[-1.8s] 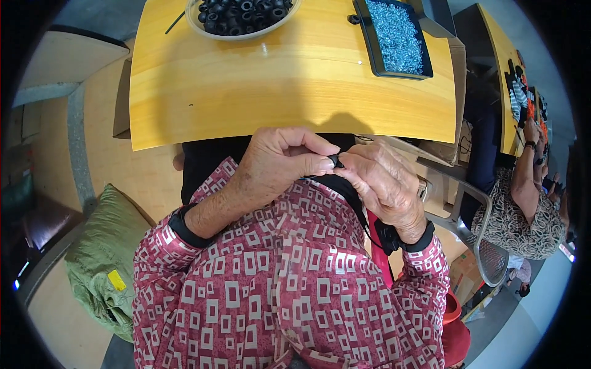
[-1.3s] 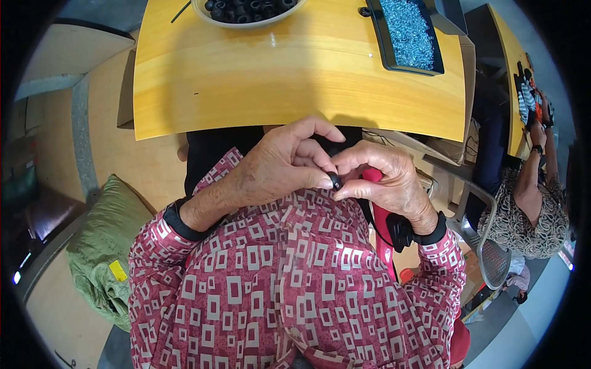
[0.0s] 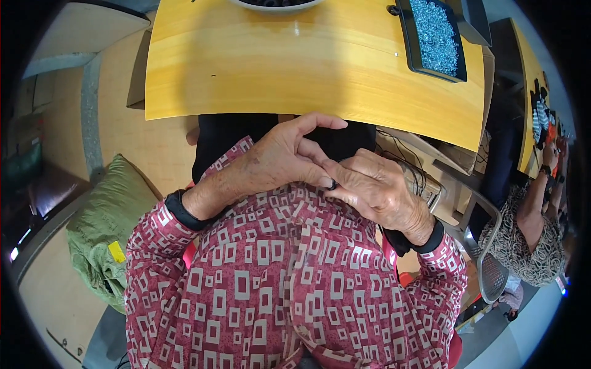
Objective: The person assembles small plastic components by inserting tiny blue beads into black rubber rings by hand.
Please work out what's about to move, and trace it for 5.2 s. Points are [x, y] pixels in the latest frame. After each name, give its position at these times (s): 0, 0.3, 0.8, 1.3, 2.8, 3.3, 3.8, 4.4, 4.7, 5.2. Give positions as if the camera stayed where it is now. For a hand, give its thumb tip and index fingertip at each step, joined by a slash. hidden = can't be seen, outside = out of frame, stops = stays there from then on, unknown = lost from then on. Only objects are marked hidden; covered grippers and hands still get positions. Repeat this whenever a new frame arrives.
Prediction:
black cylindrical plastic component: [331, 185] [330, 184] [330, 182] [332, 181] [375, 152] [362, 116] [348, 98] [349, 103] [349, 107] [340, 107]
small black rubber ring: [335, 185] [341, 175] [335, 178] [336, 179] [382, 155] [386, 115] [411, 82] hidden hidden hidden
left hand: [332, 181]/[342, 133] [332, 172]/[337, 131] [329, 177]/[335, 133] [329, 175]/[336, 137] [361, 155]/[379, 137] [349, 128]/[359, 111] [338, 110]/[346, 92] [337, 113]/[348, 99] [340, 115]/[350, 102] [332, 115]/[341, 100]
right hand: [333, 199]/[326, 168] [335, 189]/[336, 162] [334, 192]/[339, 171] [330, 193]/[340, 173] [367, 173]/[369, 144] [393, 117]/[381, 107] [422, 96]/[407, 66] unknown

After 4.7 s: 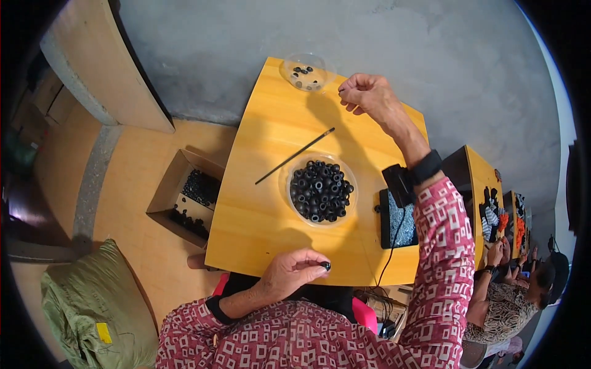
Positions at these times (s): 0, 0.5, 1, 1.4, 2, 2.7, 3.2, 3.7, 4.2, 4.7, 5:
black cylindrical plastic component: [325, 266] [320, 265] [330, 268] [327, 271] [324, 268] [323, 266] [331, 252] [354, 257] [359, 260] stops
small black rubber ring: hidden hidden hidden hidden hidden [332, 189] [354, 227] [363, 253] [368, 261] [369, 264] [366, 265]
left hand: [321, 270]/[325, 263] [315, 269]/[320, 261] [325, 273]/[329, 264] [321, 276]/[326, 269] [320, 272]/[324, 266] [318, 271]/[323, 263] [327, 258]/[331, 248] [349, 262]/[353, 252] [354, 265]/[359, 255] stops
right hand: [343, 92]/[343, 95] [331, 77]/[328, 73] [375, 368]/outside [385, 216]/[380, 204] [337, 194]/[339, 187] [339, 194]/[337, 188] [357, 234]/[358, 223] [365, 260]/[368, 253] [370, 267]/[373, 259] stops

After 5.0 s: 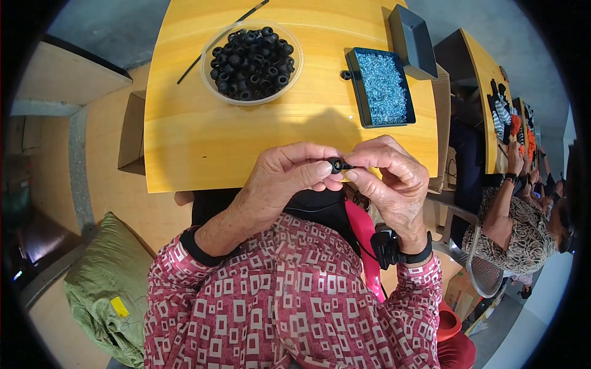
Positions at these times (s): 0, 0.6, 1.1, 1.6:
black cylindrical plastic component: [335, 165] [335, 172] [334, 181] [335, 187]
small black rubber ring: [346, 166] [341, 174] [340, 188] [341, 189]
left hand: [325, 166]/[335, 155] [330, 176]/[339, 165] [329, 185]/[337, 160] [330, 193]/[339, 167]
right hand: [351, 175]/[353, 161] [351, 181]/[346, 168] [346, 197]/[344, 174] [340, 202]/[333, 175]

